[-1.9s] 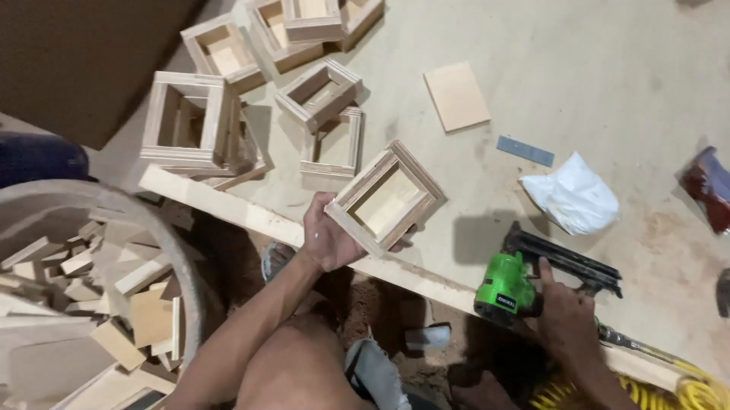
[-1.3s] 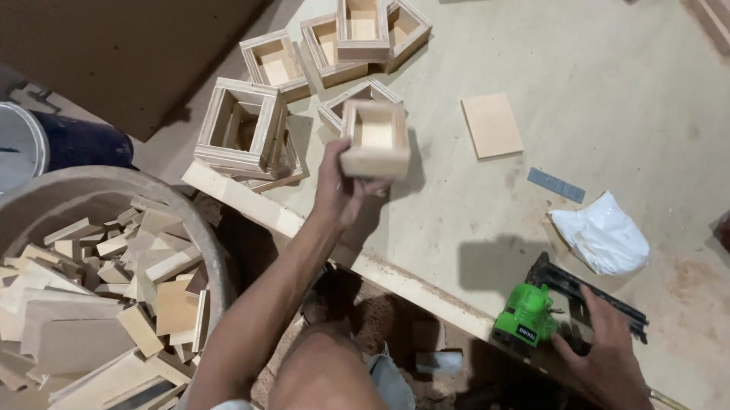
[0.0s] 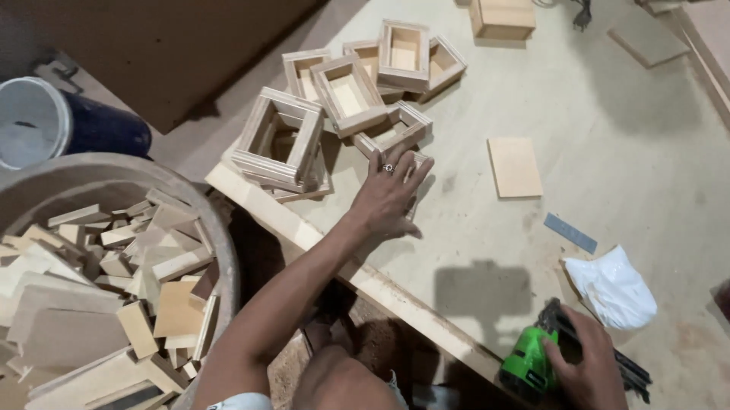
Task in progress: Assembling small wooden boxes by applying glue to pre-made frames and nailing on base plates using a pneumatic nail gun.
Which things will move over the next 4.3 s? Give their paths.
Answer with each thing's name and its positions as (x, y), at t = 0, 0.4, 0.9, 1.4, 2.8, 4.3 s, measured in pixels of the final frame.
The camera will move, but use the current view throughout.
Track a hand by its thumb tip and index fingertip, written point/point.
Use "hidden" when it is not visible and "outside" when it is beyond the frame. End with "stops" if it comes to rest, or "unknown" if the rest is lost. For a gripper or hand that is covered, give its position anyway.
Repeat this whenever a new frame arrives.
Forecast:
open plywood frame: (394, 130) (433, 184) (447, 243) (476, 237) (486, 293) (518, 294)
open plywood frame: (408, 182) (392, 207) (421, 245) stops
left hand: (424, 240)/(433, 160) (436, 225)/(451, 212) (299, 279)/(277, 251) (200, 324)/(153, 292) outside/(3, 290) unknown
right hand: (547, 341)/(562, 307) (537, 355)/(551, 319) (458, 323)/(491, 258) (476, 269)/(497, 241) (478, 312)/(495, 298) (499, 271)/(533, 220)

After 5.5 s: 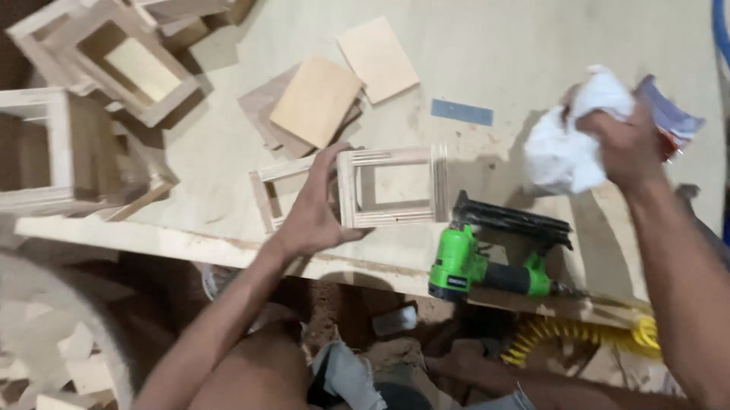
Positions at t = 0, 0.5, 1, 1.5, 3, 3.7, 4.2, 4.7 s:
open plywood frame: (391, 187) (249, 239) (161, 315) (124, 360) (184, 289) (245, 296) (273, 319) (271, 298)
white glue bag: (574, 139) (388, 280) (373, 282) (400, 265) (361, 354) (377, 295) (375, 277) (440, 272)
left hand: (371, 229)/(354, 145) (307, 278)/(195, 198) (257, 331)/(102, 250) (187, 401)/(4, 252) (78, 214)/(214, 151) (174, 218)/(291, 194) (258, 228)/(322, 254) (247, 222)/(331, 219)
right hand: (572, 125)/(569, 104) (399, 305)/(373, 259) (371, 277)/(372, 252) (392, 258)/(413, 246) (387, 325)/(378, 302) (393, 274)/(400, 255) (413, 248)/(415, 224) (441, 239)/(446, 239)

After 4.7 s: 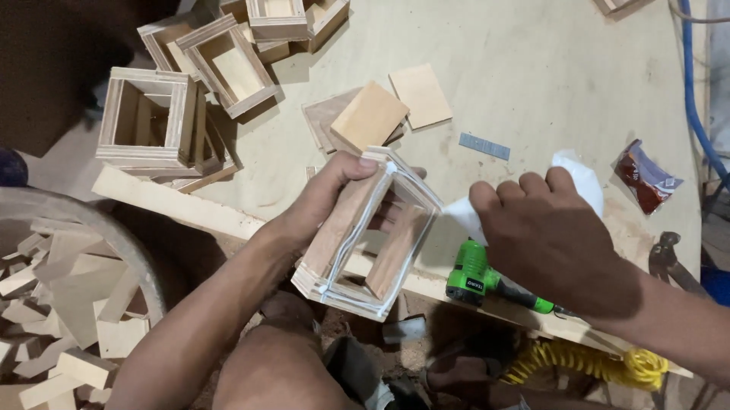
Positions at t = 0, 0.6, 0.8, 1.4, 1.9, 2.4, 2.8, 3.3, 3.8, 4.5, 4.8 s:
open plywood frame: (367, 233) (381, 235) (374, 219) (435, 197) (435, 197) (435, 197) (424, 192) (437, 203) (420, 198) (417, 226) (412, 230)
open plywood frame: (317, 180) (317, 180) (317, 180) (317, 180) (286, 188) (271, 187) stops
white glue bag: (519, 203) (529, 197) (534, 193) (543, 161) (553, 149) stops
light wooden base plate: (370, 117) (370, 117) (370, 117) (370, 117) (370, 117) (429, 160) (443, 203) (422, 196) (414, 192) (404, 228) (399, 231)
left hand: (374, 164)/(422, 179) (386, 172)/(429, 174) (359, 152)/(411, 152) (400, 160)/(396, 128) (285, 223)/(288, 156) (440, 208)/(391, 142) (426, 217)/(395, 185) (419, 222)/(391, 216) (407, 226)/(382, 178) (371, 252)/(404, 200) (372, 264)/(396, 205)
right hand: (496, 210)/(499, 211) (487, 202)/(498, 211) (498, 191)/(515, 191) (499, 175)/(528, 152) (400, 127)/(421, 106) (454, 153)/(450, 148) (456, 161)/(447, 161) (437, 158)/(436, 154) (399, 245)/(396, 230) (422, 272)/(404, 189) (403, 276)/(414, 197)

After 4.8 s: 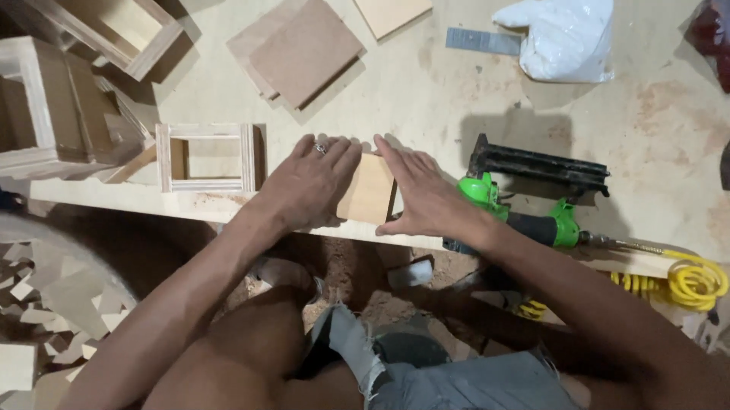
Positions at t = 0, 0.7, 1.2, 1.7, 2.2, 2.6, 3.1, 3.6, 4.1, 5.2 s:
green pneumatic nail gun: (519, 205) (519, 205) (519, 205) (519, 205) (519, 205) (519, 205) (519, 205) (508, 208) (441, 165) (428, 188)
open plywood frame: (360, 196) (375, 191) (377, 192) (376, 190) (373, 192) (375, 195) (372, 195) (354, 202) (345, 207) (331, 210)
left hand: (340, 229)/(357, 152) (346, 227)/(371, 154) (346, 228)/(372, 154) (352, 228)/(365, 154) (354, 227)/(371, 154) (356, 230)/(369, 155) (355, 227)/(368, 155) (346, 226)/(363, 160) (352, 233)/(365, 157) (353, 232)/(360, 164)
right hand: (374, 241)/(376, 139) (383, 231)/(394, 158) (384, 231)/(395, 160) (377, 229)/(395, 158) (373, 233)/(393, 156) (375, 234)/(393, 157) (379, 238)/(396, 156) (512, 252)/(512, 186) (446, 211)/(458, 202) (449, 236)/(459, 228)

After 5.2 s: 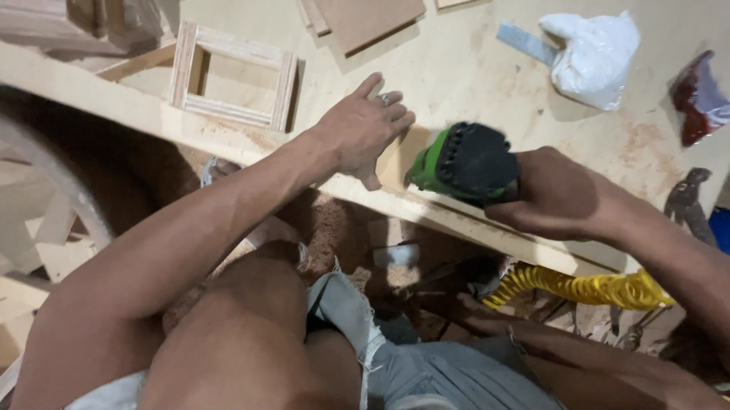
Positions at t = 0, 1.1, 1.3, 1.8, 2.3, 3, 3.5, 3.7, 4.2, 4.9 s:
green pneumatic nail gun: (473, 165) (543, 175) (542, 183) (519, 177) (491, 155) (488, 165) (487, 162) (482, 166) (475, 183) (477, 180)
open plywood frame: (390, 163) (372, 171) (392, 166) (404, 167) stops
light wooden base plate: (394, 157) (372, 171) (394, 164) (407, 162) stops
left hand: (383, 195)/(405, 128) (343, 142)/(421, 163) (364, 187)/(418, 123) (383, 191)/(411, 128) (385, 197)/(408, 134) (381, 195)/(409, 130) (380, 199)/(401, 138) (381, 197)/(397, 137) (382, 197)/(397, 137) (381, 198)/(390, 139)
right hand: (495, 213)/(504, 207) (539, 217)/(542, 198) (542, 223)/(552, 207) (515, 217)/(501, 194) (503, 202)/(521, 201) (490, 215)/(487, 202) (488, 211)/(492, 206) (483, 216)/(484, 199) (476, 226)/(483, 222) (476, 227)/(473, 215)

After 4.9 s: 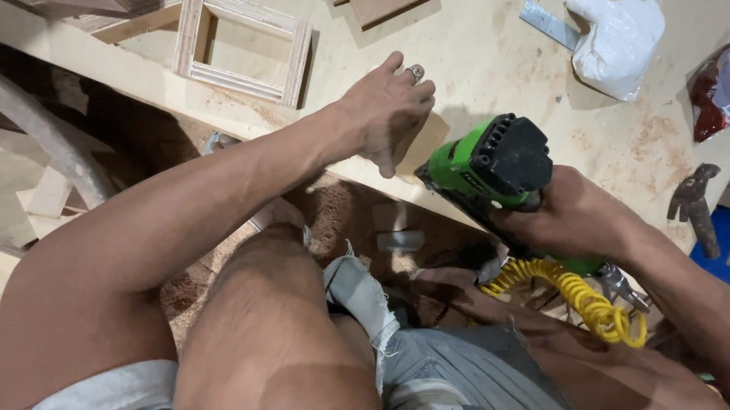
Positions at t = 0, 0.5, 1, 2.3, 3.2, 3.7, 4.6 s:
green pneumatic nail gun: (496, 167) (496, 168) (552, 152) (519, 135) (537, 150) (623, 175) (615, 128)
open plywood frame: (415, 151) (416, 151) (401, 149) (404, 106) (394, 162) (455, 150) (482, 162)
light wooden base plate: (417, 146) (418, 145) (401, 143) (402, 95) (394, 159) (463, 142) (482, 160)
left hand: (391, 182)/(403, 120) (393, 185)/(408, 116) (403, 80)/(391, 75) (503, 169)/(521, 109) (457, 195)/(523, 92) (455, 166)/(502, 78) (602, 156)/(639, 88)
right hand: (493, 216)/(490, 203) (496, 220)/(500, 211) (527, 207)/(532, 173) (508, 179)/(508, 179) (530, 201)/(533, 188) (607, 209)/(616, 211) (595, 173)/(601, 164)

